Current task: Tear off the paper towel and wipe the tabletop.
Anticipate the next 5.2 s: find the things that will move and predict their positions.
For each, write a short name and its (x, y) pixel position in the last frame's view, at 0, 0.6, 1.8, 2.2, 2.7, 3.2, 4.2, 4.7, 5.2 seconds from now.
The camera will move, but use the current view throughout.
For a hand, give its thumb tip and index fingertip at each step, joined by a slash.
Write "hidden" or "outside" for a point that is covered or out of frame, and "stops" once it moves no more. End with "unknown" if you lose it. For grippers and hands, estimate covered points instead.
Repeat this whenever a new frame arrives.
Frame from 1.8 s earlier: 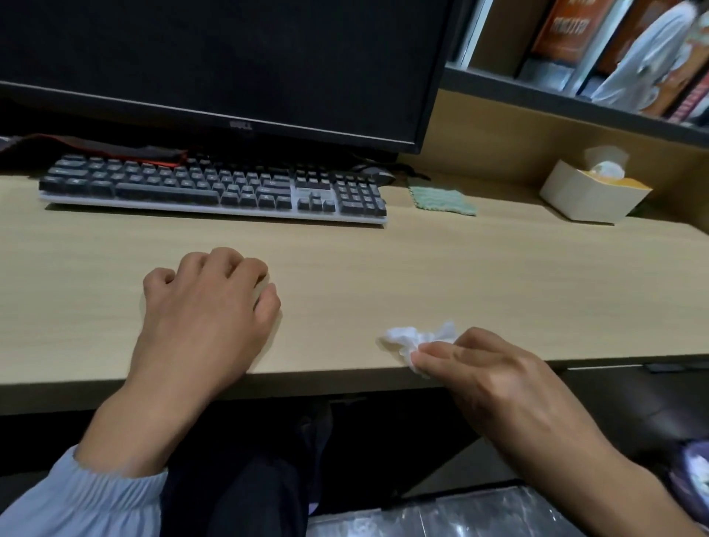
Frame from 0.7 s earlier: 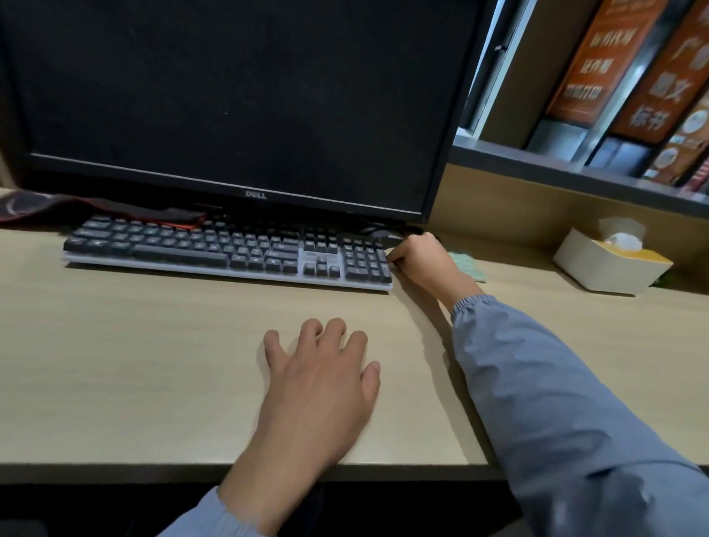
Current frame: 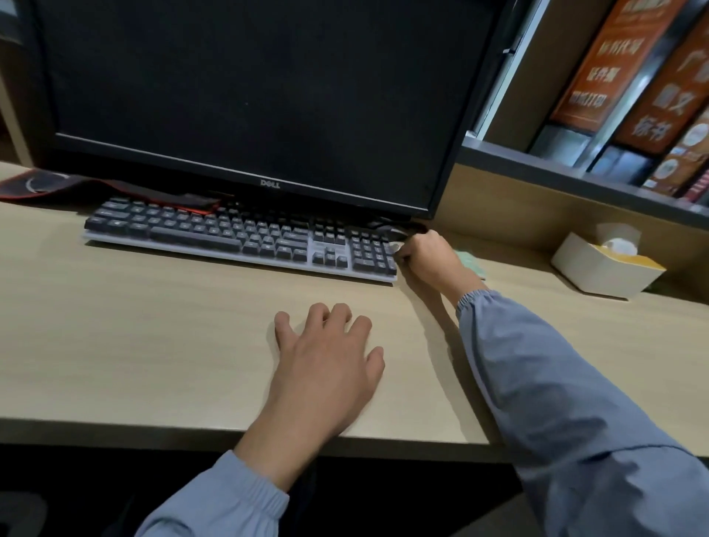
crumpled white paper towel: (395, 248) (441, 390) (397, 251) (398, 243) (430, 334) (471, 415) (433, 272) (467, 320) (512, 419)
right hand: (417, 259)/(402, 262) (450, 421)/(440, 420) (409, 252)/(408, 256) (414, 244)/(410, 245) (434, 342)/(427, 352) (492, 452)/(469, 429) (455, 277)/(443, 278) (473, 315)/(479, 336) (534, 455)/(511, 433)

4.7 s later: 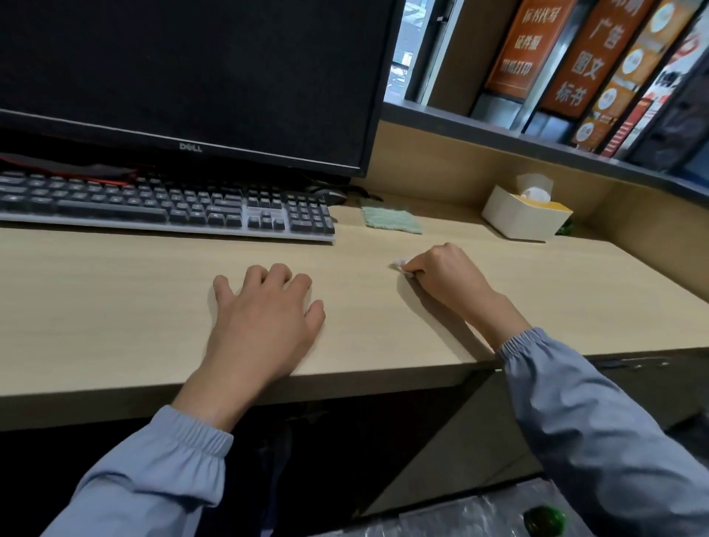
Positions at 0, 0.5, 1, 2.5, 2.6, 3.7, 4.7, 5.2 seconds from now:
crumpled white paper towel: (402, 267) (442, 343) (447, 318) (432, 269) (441, 286) (384, 358) (299, 270) (308, 271)
left hand: (316, 297)/(304, 284) (315, 297)/(303, 285) (313, 300)/(302, 291) (316, 298)/(306, 285) (315, 299)/(303, 286) (314, 298)/(302, 288) (292, 236)/(307, 261) (313, 269)/(308, 249)
right hand: (407, 262)/(414, 281) (461, 370)/(441, 355) (449, 326)/(443, 331) (441, 268)/(438, 280) (445, 282)/(441, 290) (394, 367)/(388, 367) (309, 282)/(303, 266) (327, 275)/(311, 264)

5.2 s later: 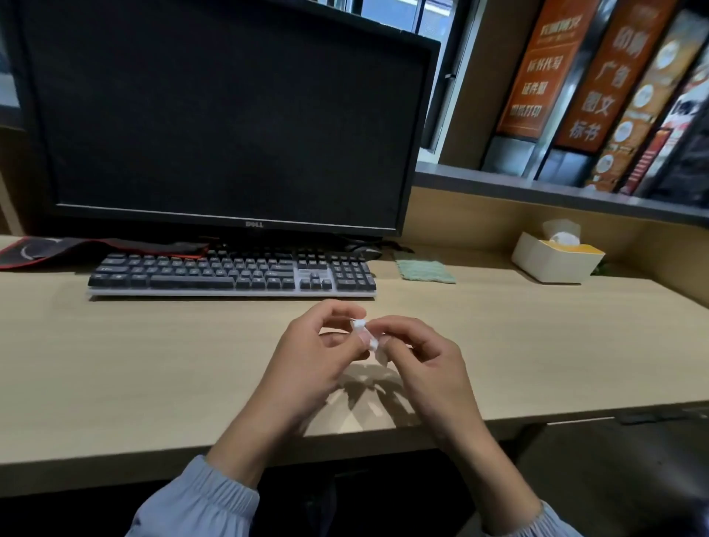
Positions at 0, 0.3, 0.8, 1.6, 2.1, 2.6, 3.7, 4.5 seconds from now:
crumpled white paper towel: (367, 334) (388, 342) (454, 410) (422, 297) hidden hidden (427, 290) hidden
left hand: (371, 332)/(365, 314) (396, 357)/(382, 326) (382, 376)/(377, 370) (364, 362)/(363, 356) (365, 367)/(362, 361) (368, 365)/(366, 358) (370, 369)/(365, 361) (368, 358)/(365, 353)
right hand: (383, 337)/(370, 328) (398, 343)/(397, 339) (461, 415)/(456, 415) (438, 293)/(426, 299) (496, 392)/(492, 390) (464, 285)/(448, 290) (446, 286)/(429, 290) (388, 251)/(383, 254)

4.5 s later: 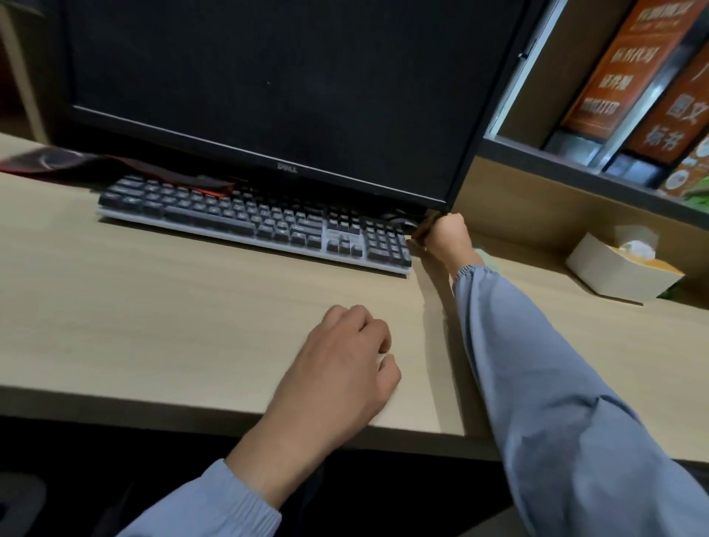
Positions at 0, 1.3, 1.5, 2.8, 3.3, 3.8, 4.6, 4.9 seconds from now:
crumpled white paper towel: hidden (377, 399) (285, 367) outside outside outside (29, 390) (161, 408)
left hand: (396, 343)/(391, 336) (346, 325)/(363, 359) (277, 317)/(298, 363) outside outside outside (25, 408)/(18, 392) (158, 422)/(150, 408)
right hand: (431, 227)/(424, 230) (385, 407)/(381, 387) (296, 375)/(297, 354) outside outside outside (127, 446)/(118, 444) (206, 454)/(202, 442)

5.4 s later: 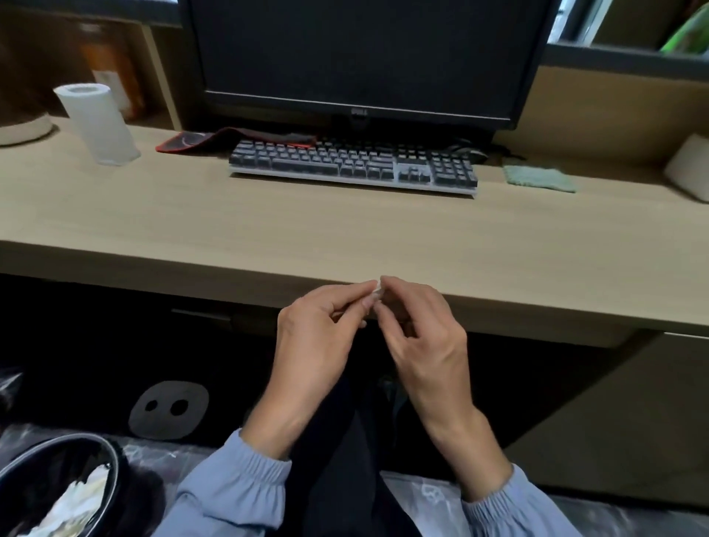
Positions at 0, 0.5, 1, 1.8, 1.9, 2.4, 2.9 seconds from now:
crumpled white paper towel: (377, 290) (373, 293) (467, 300) (661, 324) (646, 321) (330, 279) (59, 331)
left hand: (370, 298)/(375, 283) (352, 282)/(349, 268) (338, 308)/(349, 271) (343, 314)/(353, 273) (343, 314)/(353, 272) (279, 293)/(282, 272) (59, 342)/(65, 332)
right hand: (385, 303)/(390, 282) (386, 297)/(387, 291) (481, 310)/(481, 304) (668, 335)/(669, 327) (654, 330)/(655, 324) (339, 286)/(338, 276) (70, 339)/(61, 325)

